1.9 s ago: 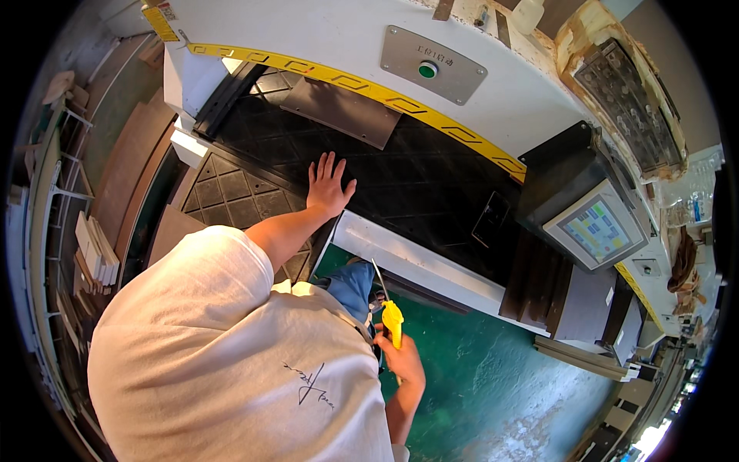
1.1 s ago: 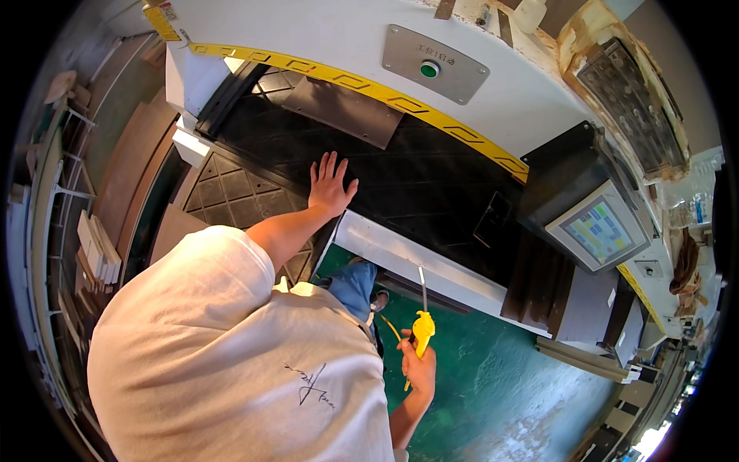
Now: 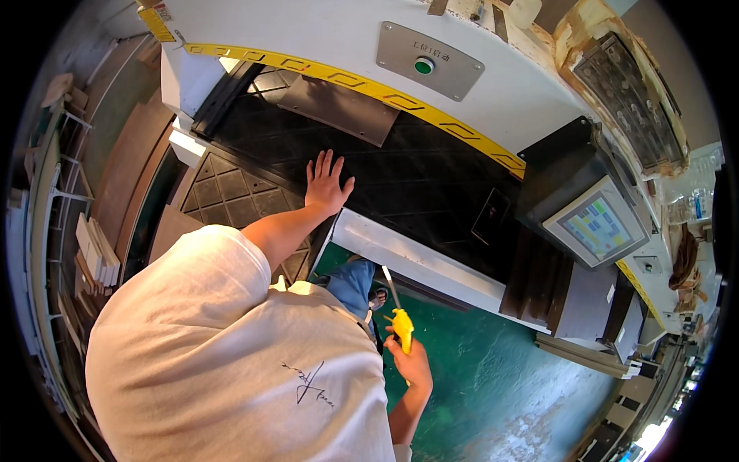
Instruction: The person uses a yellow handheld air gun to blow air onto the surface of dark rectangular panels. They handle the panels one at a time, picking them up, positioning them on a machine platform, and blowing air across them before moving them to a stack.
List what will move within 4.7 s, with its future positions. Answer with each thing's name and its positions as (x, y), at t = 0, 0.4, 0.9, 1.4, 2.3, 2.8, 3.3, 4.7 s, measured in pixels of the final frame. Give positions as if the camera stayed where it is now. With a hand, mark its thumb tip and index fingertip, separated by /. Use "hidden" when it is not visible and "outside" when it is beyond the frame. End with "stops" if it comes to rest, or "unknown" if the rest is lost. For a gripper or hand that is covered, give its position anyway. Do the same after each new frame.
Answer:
yellow air gun: (402, 327) (409, 323) (401, 323) (418, 311) (369, 230) (409, 209) (391, 239) (461, 414)
dark panel with drilled holes: (339, 107) (339, 107) (339, 107) (339, 107) (348, 193) (349, 193) (348, 194) (501, 358)
right hand: (392, 337)/(392, 327) (392, 335)/(393, 325) (390, 334)/(390, 324) (402, 324)/(392, 309) (384, 240)/(373, 257) (407, 222)/(395, 238) (372, 256)/(369, 257) (437, 409)/(444, 403)

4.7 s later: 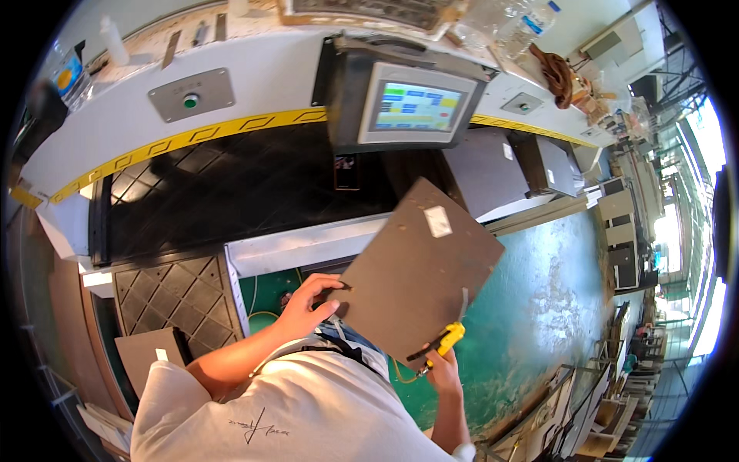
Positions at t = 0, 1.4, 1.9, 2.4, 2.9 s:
yellow air gun: (450, 337) (557, 189) (510, 231) (420, 295) (251, 349)
dark panel with drilled holes: (416, 271) (486, 171) stops
dark brown labeled panel: (150, 358) (150, 358) (150, 358) (173, 374) (180, 367)
left hand: (336, 303)/(341, 284) (348, 292)/(337, 288) (297, 330)/(291, 329) (160, 391)/(150, 395) (168, 398)/(160, 407)
right hand: (425, 348)/(428, 338) (550, 187)/(549, 193) (534, 193)/(533, 187) (409, 311)/(398, 303) (252, 338)/(263, 347)

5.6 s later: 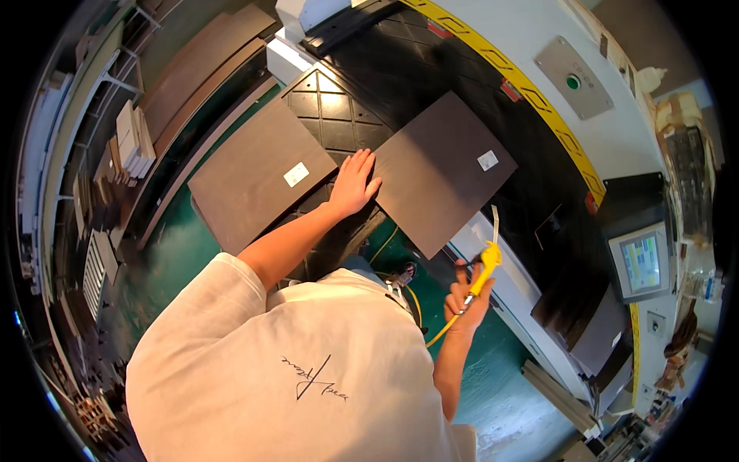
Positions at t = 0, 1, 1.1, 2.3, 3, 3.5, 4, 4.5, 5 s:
yellow air gun: (488, 261) (465, 310) (465, 308) (496, 141) (494, 168) (495, 239) (484, 291) (470, 394) (534, 399)
dark brown labeled panel: (441, 173) (452, 168) (453, 168) (398, 108) (405, 114) (450, 173) (454, 231) (513, 329) (570, 365)
left hand: (379, 179)/(371, 153) (442, 218)/(457, 172) (443, 215)/(455, 166) (370, 103)/(368, 73) (405, 90)/(389, 82) (433, 243)/(453, 185) (388, 184)/(377, 171) (464, 253)/(458, 258) (565, 308)/(577, 276)
right hand: (491, 274)/(473, 258) (478, 320)/(457, 308) (475, 319)/(452, 308) (504, 149)/(490, 155) (512, 187)/(494, 196) (478, 233)/(474, 210) (454, 283)/(460, 282) (454, 373)/(464, 374) (530, 383)/(528, 385)

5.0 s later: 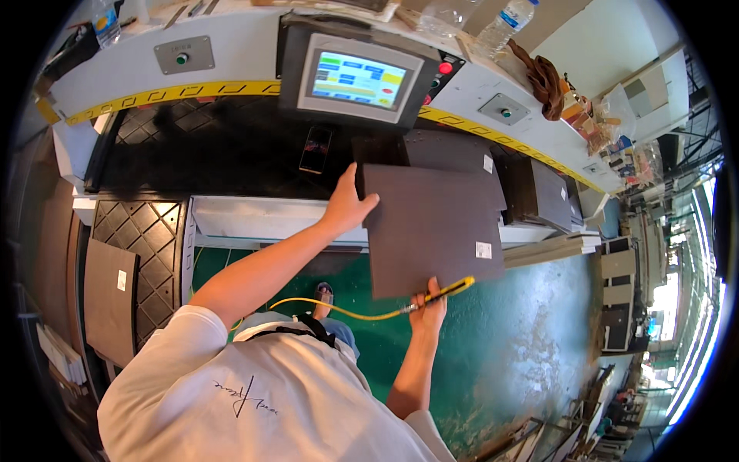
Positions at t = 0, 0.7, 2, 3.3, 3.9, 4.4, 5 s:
yellow air gun: (458, 286) (436, 262) (154, 300) (147, 259) (246, 255) (180, 258) (154, 268)
dark brown labeled panel: (434, 229) (457, 177) stops
dark brown labeled panel: (111, 300) (111, 300) (114, 293) (122, 289) (146, 280) (94, 274) (84, 270)
left hand: (373, 192)/(355, 159) (330, 222)/(326, 215) (114, 333)/(111, 331) (127, 285)/(112, 282) (204, 301)/(177, 275) (94, 294)/(84, 279) (74, 265)/(69, 257)
right hand: (434, 279)/(436, 282) (419, 259)/(413, 257) (156, 299)/(160, 299) (148, 260)/(154, 259) (252, 254)/(252, 252) (191, 265)/(184, 274) (159, 272)/(166, 277)

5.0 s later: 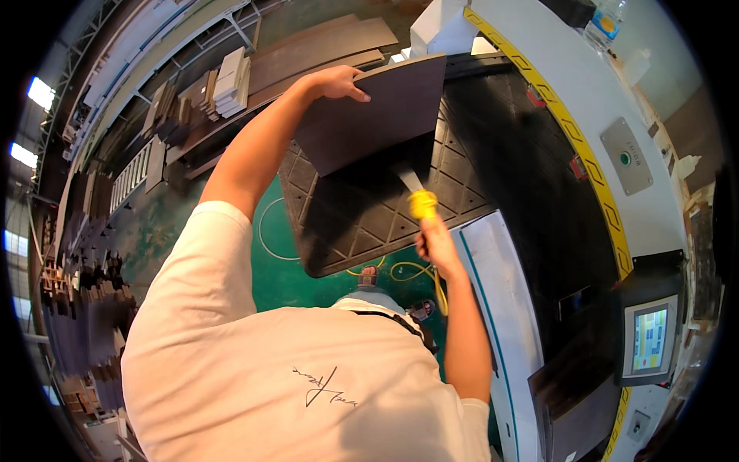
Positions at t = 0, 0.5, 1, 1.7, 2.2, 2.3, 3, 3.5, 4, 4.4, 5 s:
yellow air gun: (423, 207) (389, 209) (377, 236) (470, 262) (498, 330) (475, 336) (342, 198) (301, 212) (330, 203) (341, 203) (331, 204)
dark brown labeled panel: (369, 115) (379, 143) (379, 144) (395, 152) (418, 203) (416, 205) (411, 192) stops
small dark scraper blade: hidden hidden hidden hidden hidden hidden hidden (679, 180) (382, 182) (371, 170) (455, 146)
left hand: (366, 99)/(365, 84) (368, 113)/(368, 99) (370, 117)/(370, 103) (380, 144)/(382, 127) (403, 252)/(429, 225) (403, 249)/(429, 229) (382, 219)/(388, 220) (324, 223)/(331, 224) (345, 217)/(347, 219) (359, 217)/(353, 226) (352, 217)/(344, 225)
right hand: (424, 216)/(420, 223) (385, 218)/(391, 210) (378, 243)/(387, 233) (463, 273)/(457, 275) (495, 341)/(485, 334) (473, 346)/(463, 343) (583, 199)/(590, 191) (683, 183)/(688, 188) (385, 173)/(381, 178) (372, 172)/(375, 170) (463, 143)/(462, 140)

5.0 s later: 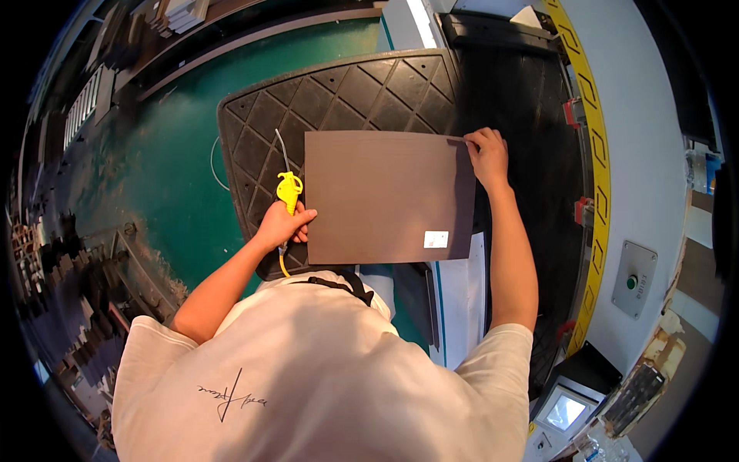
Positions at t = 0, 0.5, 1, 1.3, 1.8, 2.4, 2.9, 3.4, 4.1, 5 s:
yellow air gun: (289, 191) (292, 190) (297, 184) (265, 195) (264, 194) (282, 190) (284, 187) (283, 186) (350, 253) (390, 299)
dark brown labeled panel: (389, 198) (388, 198) (390, 193) (391, 193) (391, 193) (388, 198) (386, 198) (387, 197) (399, 222) (401, 205)
small dark scraper blade: (458, 141) (460, 260) (454, 244) (291, 258) (321, 169) (479, 156) (457, 188) (575, 337) (659, 342) hidden
left hand: (314, 211)/(303, 218) (316, 210)/(306, 218) (318, 205)/(313, 212) (290, 213)/(291, 215) (292, 207)/(292, 208) (309, 207)/(306, 214) (312, 203)/(305, 215) (307, 206)/(300, 220) (366, 257)/(372, 292) (365, 278)/(386, 254)
right hand: (470, 141)/(469, 137) (468, 265)/(467, 265) (459, 246)/(463, 245) (308, 263)/(310, 260) (335, 179)/(336, 176) (485, 164)/(487, 161) (473, 189)/(473, 191) (574, 319)/(577, 320) (391, 299)/(412, 252) (382, 309)/(391, 297)

